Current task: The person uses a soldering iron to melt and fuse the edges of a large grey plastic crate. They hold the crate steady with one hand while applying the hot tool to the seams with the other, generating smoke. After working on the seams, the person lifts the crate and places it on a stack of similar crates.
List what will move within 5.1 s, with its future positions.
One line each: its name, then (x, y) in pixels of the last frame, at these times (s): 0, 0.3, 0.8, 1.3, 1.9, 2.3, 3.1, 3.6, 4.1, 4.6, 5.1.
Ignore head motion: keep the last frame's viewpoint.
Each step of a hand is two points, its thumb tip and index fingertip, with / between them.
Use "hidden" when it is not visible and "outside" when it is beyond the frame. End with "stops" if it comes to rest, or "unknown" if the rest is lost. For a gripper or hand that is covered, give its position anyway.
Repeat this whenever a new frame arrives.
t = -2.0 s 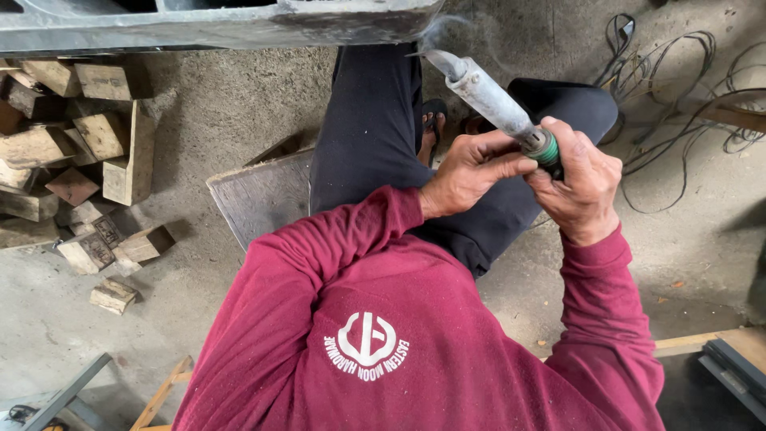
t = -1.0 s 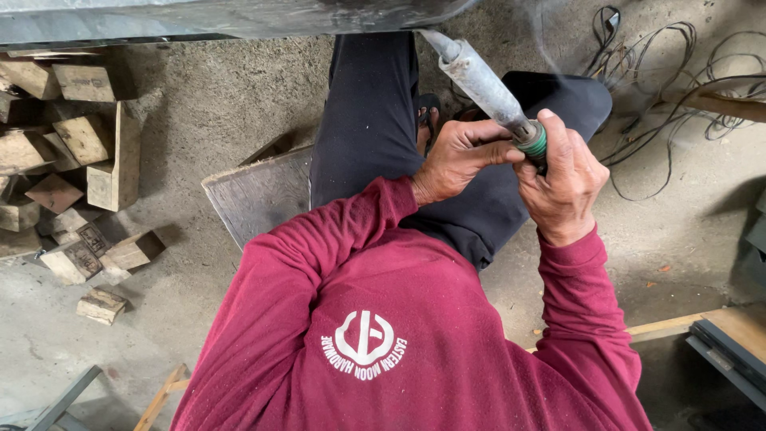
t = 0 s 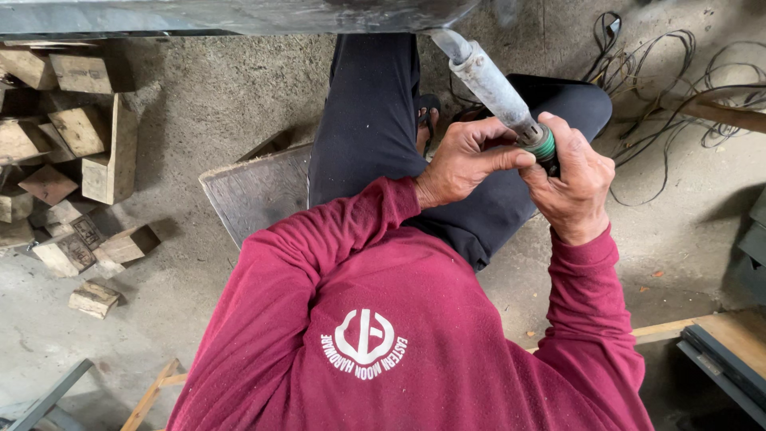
soldering iron with green collar: (515, 114) (510, 114) (506, 120) (506, 118) (491, 123) (492, 120) (483, 107) (442, 141) (444, 125) (447, 119) (450, 115)
left hand: (524, 161)/(530, 143) (522, 160)/(530, 141) (514, 164)/(529, 143) (514, 165)/(529, 139) (497, 168)/(510, 143) (490, 168)/(500, 144) (485, 155)/(481, 135) (359, 62)/(272, 5) (315, 63)/outside (353, 92)/(284, 101) (455, 159)/(458, 119)
right hand: (515, 146)/(547, 114) (512, 149)/(546, 114) (514, 149)/(547, 119) (506, 151)/(542, 118) (497, 155)/(529, 124) (491, 152)/(525, 121) (475, 140)/(499, 108) (457, 192)/(421, 172) (456, 170)/(428, 149) (456, 163)/(436, 138) (455, 160)/(449, 125)

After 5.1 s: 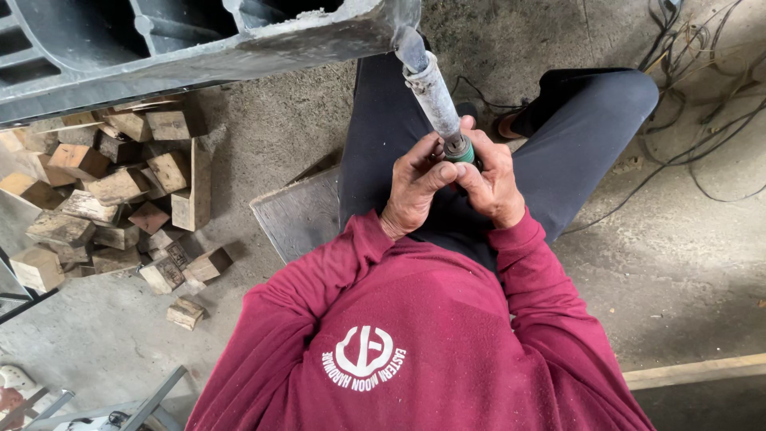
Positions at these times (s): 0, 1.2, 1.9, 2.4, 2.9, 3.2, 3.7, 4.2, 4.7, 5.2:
soldering iron with green collar: (448, 125) (447, 125) (452, 130) (468, 131) (453, 127) (444, 132) (451, 122) stops
left hand: (454, 167)/(461, 126) (452, 166)/(462, 128) (465, 188)/(469, 124) (470, 190)/(473, 131) (465, 186)/(458, 134) (459, 192)/(455, 138) (455, 173)/(464, 123) (456, 175)/(468, 128) (452, 175)/(465, 131) (447, 170)/(460, 130)
right hand: (454, 168)/(449, 133) (454, 167)/(453, 131) (461, 169)/(467, 140) (469, 170)/(480, 137) (466, 166)/(445, 149) (459, 174)/(440, 152) (452, 162)/(457, 125) (452, 166)/(462, 128) (449, 162)/(462, 130) (447, 155)/(469, 122)

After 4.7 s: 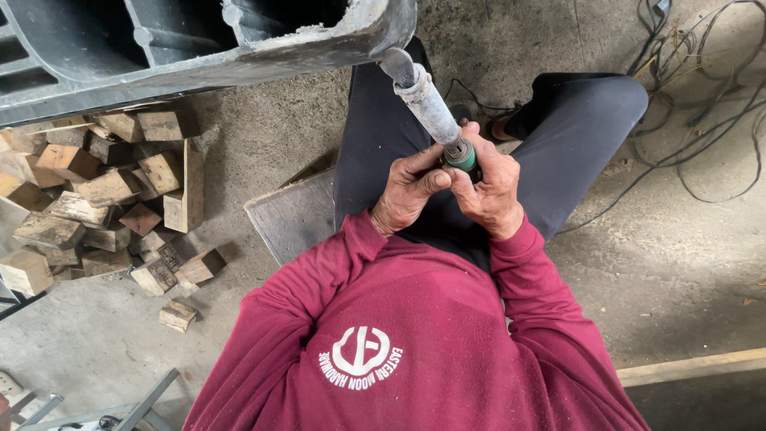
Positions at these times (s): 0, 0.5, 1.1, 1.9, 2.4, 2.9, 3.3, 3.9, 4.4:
soldering iron with green collar: (445, 131) (443, 127) (436, 139) (426, 182) (429, 183) (457, 173) (405, 185) (403, 176) (394, 189)
left hand: (448, 178)/(460, 135) (443, 174)/(455, 133) (446, 195)/(450, 131) (443, 245)/(456, 189) (435, 249)/(444, 201) (391, 206)/(396, 186) (338, 72)/outside (318, 68)/(183, 36) (320, 58)/(186, 2)
right hand: (445, 166)/(458, 135) (443, 159)/(464, 127) (443, 180)/(443, 146) (452, 232)/(422, 216) (447, 234)/(414, 225) (461, 218)/(434, 210) (424, 235)/(398, 234) (413, 224)/(391, 226) (412, 237)/(393, 242)

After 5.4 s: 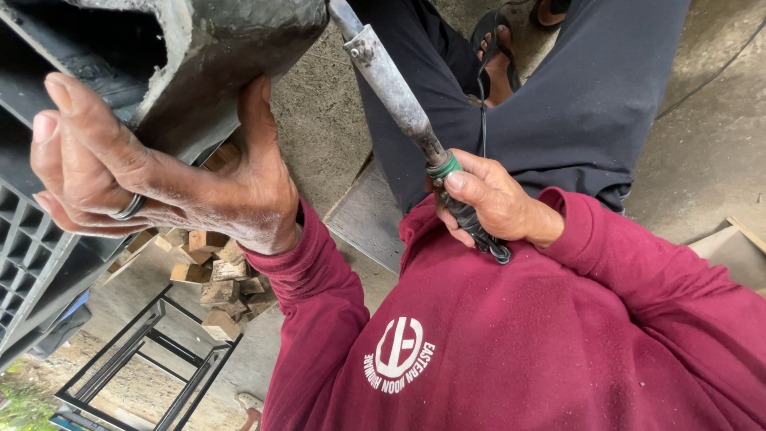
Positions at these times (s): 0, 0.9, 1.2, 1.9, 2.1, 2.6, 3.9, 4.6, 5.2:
soldering iron with green collar: (423, 133) (443, 126) (450, 119) (442, 126) (438, 126) (429, 152) (431, 136) (438, 133) (466, 95)
left hand: (260, 75)/(66, 107) (260, 86)/(71, 121) (265, 83)/(65, 116) (263, 91)/(79, 132) (259, 93)/(81, 131) (266, 88)/(76, 124) (267, 94)/(89, 135) (258, 91)/(80, 132) (266, 76)/(78, 120)
right hand: (454, 175)/(436, 189) (488, 158)/(461, 179) (500, 147)/(467, 168) (489, 156)/(465, 175) (477, 159)/(455, 177) (463, 190)/(448, 203) (461, 172)/(445, 186) (475, 169)/(459, 185) (524, 121)/(505, 148)

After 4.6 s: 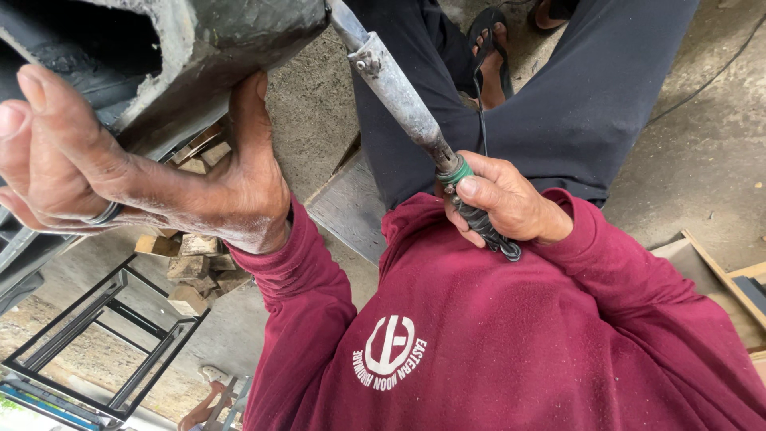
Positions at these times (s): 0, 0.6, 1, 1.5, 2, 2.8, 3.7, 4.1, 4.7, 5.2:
soldering iron with green collar: (432, 140) (464, 107) (472, 82) (473, 78) (462, 124) (515, 78) outside outside outside (531, 11)
left hand: (251, 85)/(54, 125) (262, 73)/(54, 115) (247, 70)/(51, 111) (243, 76)/(57, 112) (249, 69)/(56, 113) (476, 124)/(478, 104) (611, 2)/outside outside (624, 28)/outside (587, 53)/(596, 14)
right hand: (466, 181)/(448, 194) (518, 141)/(496, 163) (529, 109)/(506, 138) (528, 100)/(504, 135) (511, 154)/(490, 172) (543, 123)/(547, 75) outside outside (604, 17)/outside (557, 50)/outside

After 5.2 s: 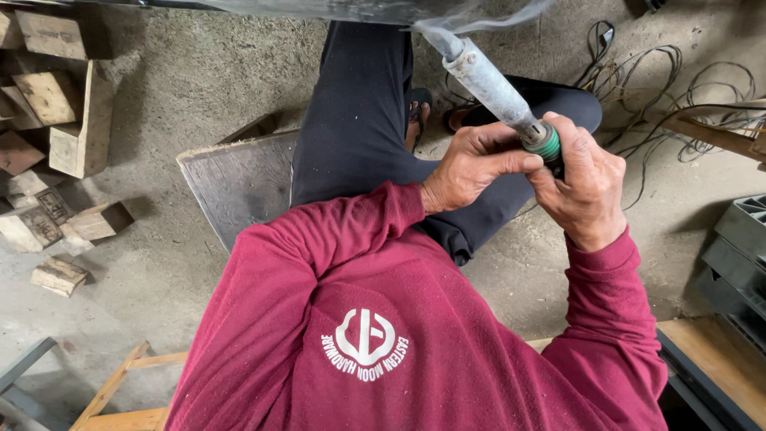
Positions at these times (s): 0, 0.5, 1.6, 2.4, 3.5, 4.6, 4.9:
soldering iron with green collar: (517, 114) (514, 118) (510, 101) (524, 102) (423, 146) (407, 130) (410, 123)
left hand: (530, 161)/(543, 141) (525, 168)/(539, 145) (529, 145)/(535, 124) (540, 146)/(548, 121) (420, 190)/(424, 153) (399, 172)/(408, 140) (401, 159)/(412, 133)
right hand: (522, 148)/(550, 113) (519, 151)/(551, 117) (522, 129)/(550, 93) (528, 133)/(564, 89) (419, 194)/(418, 161) (404, 174)/(403, 142) (405, 164)/(418, 132)

